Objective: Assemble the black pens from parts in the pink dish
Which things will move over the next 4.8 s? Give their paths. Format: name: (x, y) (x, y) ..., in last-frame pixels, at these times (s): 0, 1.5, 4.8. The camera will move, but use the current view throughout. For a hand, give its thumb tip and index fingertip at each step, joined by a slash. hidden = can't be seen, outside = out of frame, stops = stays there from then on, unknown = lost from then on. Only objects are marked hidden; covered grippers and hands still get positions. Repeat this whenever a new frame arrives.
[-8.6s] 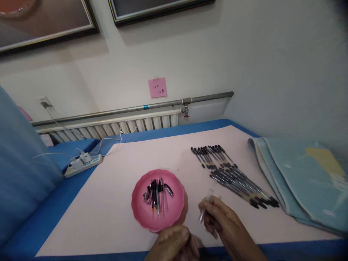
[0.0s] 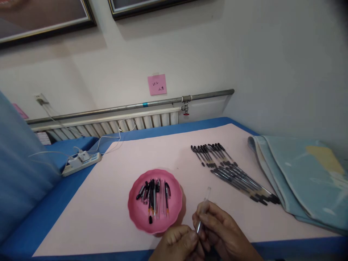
clear pen barrel: (203, 212) (165, 195) hidden
left hand: (197, 227)/(202, 248) (149, 194)/(151, 202) (164, 199)/(169, 203)
right hand: (199, 209)/(199, 218) (170, 198)/(165, 187) unknown

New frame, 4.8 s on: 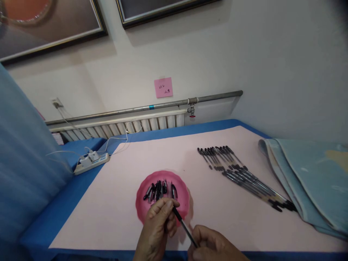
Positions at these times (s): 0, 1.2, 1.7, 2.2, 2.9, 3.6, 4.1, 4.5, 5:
clear pen barrel: (188, 232) hidden (188, 232) (198, 229) (210, 217) (206, 219) (207, 220) (209, 216) (196, 234)
left hand: (172, 200)/(176, 204) (155, 193)/(151, 196) (184, 212)/(182, 220) (158, 190)/(150, 199) (203, 229)/(203, 251) (210, 240)/(199, 248) (200, 227)/(206, 252) (206, 239)/outside (185, 206)/(188, 211)

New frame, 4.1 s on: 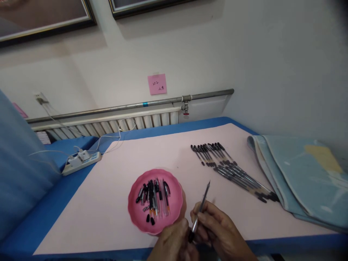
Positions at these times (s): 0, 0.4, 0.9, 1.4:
clear pen barrel: (198, 215) (200, 210) (188, 229) (184, 225)
left hand: (191, 222)/(197, 245) (197, 234)/(200, 260) (177, 202)/(180, 207) (125, 176)/(127, 187)
right hand: (196, 210)/(193, 216) (197, 206)/(194, 209) (192, 244)/(187, 247) (191, 238)/(187, 246)

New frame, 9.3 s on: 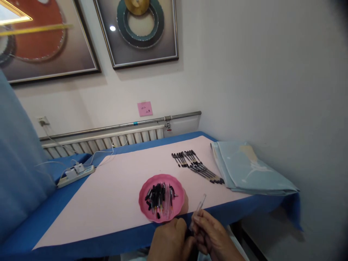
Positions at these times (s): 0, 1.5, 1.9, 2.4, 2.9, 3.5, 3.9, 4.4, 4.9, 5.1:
clear pen barrel: (198, 210) (190, 205) hidden hidden hidden hidden hidden hidden hidden hidden
black pen with clear barrel: hidden hidden hidden hidden (175, 211) (181, 219) (175, 226) (174, 227) (173, 223) (177, 228)
left hand: (189, 236)/(187, 239) (179, 216)/(179, 234) (155, 193)/(156, 198) (157, 202)/(160, 201) (166, 195)/(169, 201) (157, 190)/(153, 197) (166, 200)/(171, 205) (164, 199)/(168, 204) stops
right hand: (191, 213)/(195, 224) (184, 203)/(189, 215) (186, 183)/(186, 183) (199, 179)/(199, 175) (182, 216)/(182, 221) (186, 229)/(188, 234) (181, 236)/(177, 243) (178, 227)/(175, 248) (177, 231)/(181, 243) (178, 225)/(175, 241)

